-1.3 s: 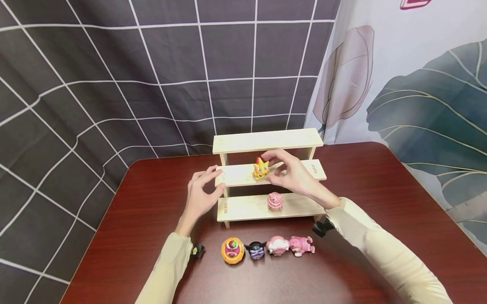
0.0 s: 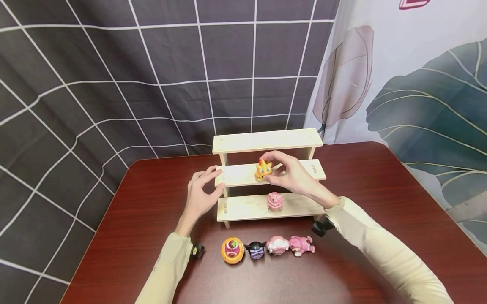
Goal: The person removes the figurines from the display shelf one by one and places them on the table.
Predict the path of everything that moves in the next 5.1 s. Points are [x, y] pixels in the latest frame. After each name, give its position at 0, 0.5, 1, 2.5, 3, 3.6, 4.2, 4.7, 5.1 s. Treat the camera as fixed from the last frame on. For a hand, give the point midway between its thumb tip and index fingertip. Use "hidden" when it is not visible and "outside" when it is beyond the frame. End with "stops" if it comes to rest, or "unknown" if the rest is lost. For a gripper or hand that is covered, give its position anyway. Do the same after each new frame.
orange dragon figurine with red tail tip: [263, 170] [270, 172] [278, 176] [306, 195] [315, 203] [321, 212] [326, 223] [329, 230] [330, 234]
right hand: [266, 170] [273, 173] [282, 178] [309, 197] [319, 205] [326, 215] [332, 225] [335, 232] [335, 237]

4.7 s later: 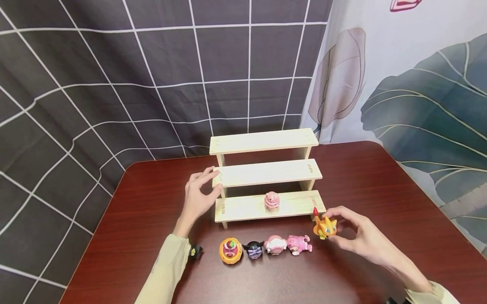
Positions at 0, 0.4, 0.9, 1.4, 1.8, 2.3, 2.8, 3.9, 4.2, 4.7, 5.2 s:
orange dragon figurine with red tail tip: [325, 228] [326, 232] [326, 239] [325, 243] stops
right hand: [331, 230] [332, 235] [331, 242] [330, 246] [329, 248] [328, 249] [329, 250] [311, 207] [300, 200] [286, 198] [278, 200]

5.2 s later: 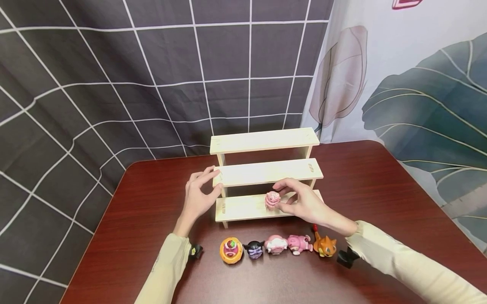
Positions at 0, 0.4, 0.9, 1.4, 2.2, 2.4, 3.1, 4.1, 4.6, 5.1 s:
small pink swirl-topped figurine: [272, 200] [273, 200] [273, 200] [277, 200] [292, 201] [297, 202] [311, 206] [331, 212] [336, 215] [338, 220]
right hand: [279, 199] [275, 200] [275, 200] [280, 200] [295, 203] [300, 204] [314, 207] [335, 213] [341, 218] [344, 222]

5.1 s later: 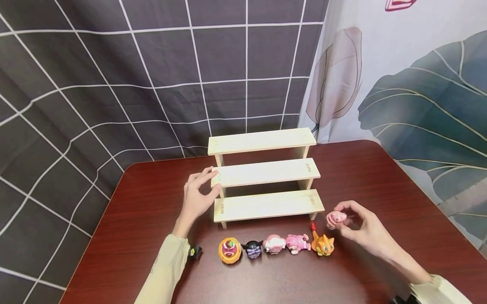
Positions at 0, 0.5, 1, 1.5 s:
small pink swirl-topped figurine: [336, 219] [338, 225] [337, 229] [338, 231]
right hand: [341, 221] [342, 227] [342, 233] [342, 234]

